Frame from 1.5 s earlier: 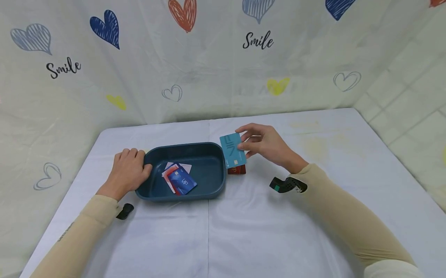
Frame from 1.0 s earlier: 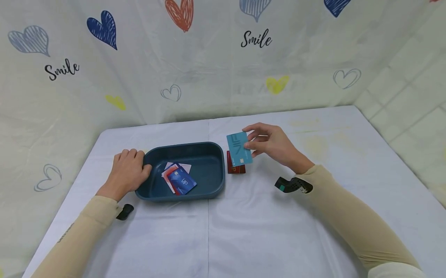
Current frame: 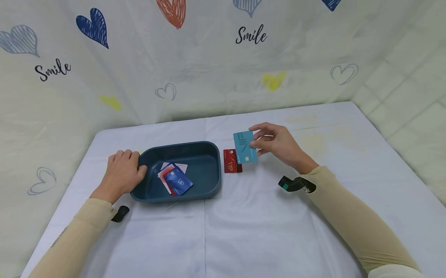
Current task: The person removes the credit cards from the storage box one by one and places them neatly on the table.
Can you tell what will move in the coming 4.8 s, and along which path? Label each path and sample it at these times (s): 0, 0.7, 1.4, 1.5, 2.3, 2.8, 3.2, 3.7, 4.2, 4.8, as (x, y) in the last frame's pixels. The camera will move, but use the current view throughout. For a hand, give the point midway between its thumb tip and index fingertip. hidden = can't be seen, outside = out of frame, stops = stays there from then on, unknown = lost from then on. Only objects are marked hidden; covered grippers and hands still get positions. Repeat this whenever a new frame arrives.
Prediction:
teal VIP card: (245, 148) (249, 151) (250, 156) (250, 156) (250, 158) stops
right hand: (257, 137) (260, 142) (260, 146) (260, 147) (260, 150) (260, 151) unknown

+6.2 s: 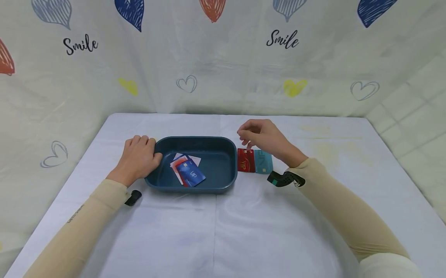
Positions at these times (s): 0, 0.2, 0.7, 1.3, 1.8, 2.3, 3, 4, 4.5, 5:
right hand: (245, 134) (239, 135) (225, 135) (206, 139) (194, 142) (188, 145) (190, 158) (192, 168) stops

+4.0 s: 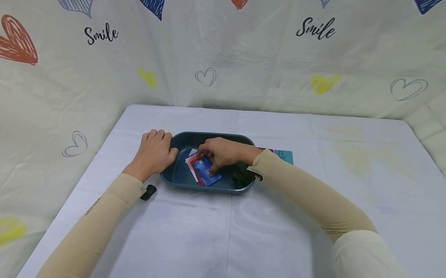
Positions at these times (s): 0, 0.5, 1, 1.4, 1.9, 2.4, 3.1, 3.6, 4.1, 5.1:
dark blue VIP card: (206, 171) (207, 172) (205, 171) (204, 171) (202, 170) (200, 169) (199, 166) (198, 163) (196, 161) (202, 156)
right hand: (208, 167) (208, 167) (207, 167) (206, 164) (205, 163) (204, 162) (204, 159) (203, 157) (201, 153) (207, 147)

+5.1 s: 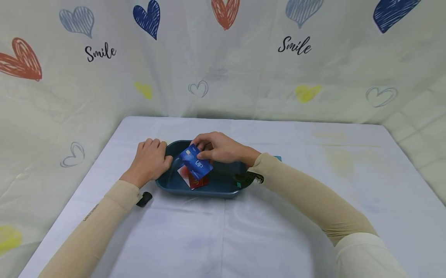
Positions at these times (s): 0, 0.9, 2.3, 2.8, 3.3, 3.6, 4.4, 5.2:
dark blue VIP card: (195, 161) (205, 159) (232, 153) (246, 149) (258, 148) (264, 148) (280, 151) (292, 158)
right hand: (200, 152) (210, 148) (240, 143) (255, 140) (268, 138) (275, 139) (291, 142) (304, 149)

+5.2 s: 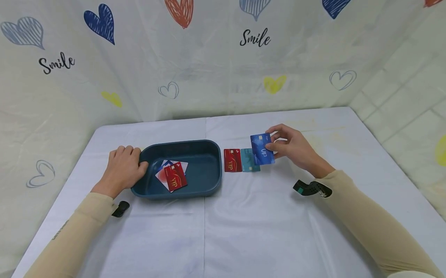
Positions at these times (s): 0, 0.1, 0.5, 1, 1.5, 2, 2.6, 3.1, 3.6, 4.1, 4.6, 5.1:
dark blue VIP card: (263, 149) (264, 149) (270, 151) (271, 153) (271, 155) (270, 157) (268, 158) stops
right hand: (273, 139) (274, 140) (279, 142) (282, 143) (281, 146) (280, 148) (278, 150) (278, 150) (278, 150) stops

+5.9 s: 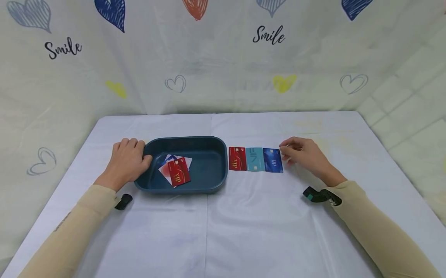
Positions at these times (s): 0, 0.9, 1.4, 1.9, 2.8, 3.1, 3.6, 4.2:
right hand: (287, 149) (277, 143) (267, 140) (256, 138) (232, 135) (224, 135) (210, 136) (194, 136)

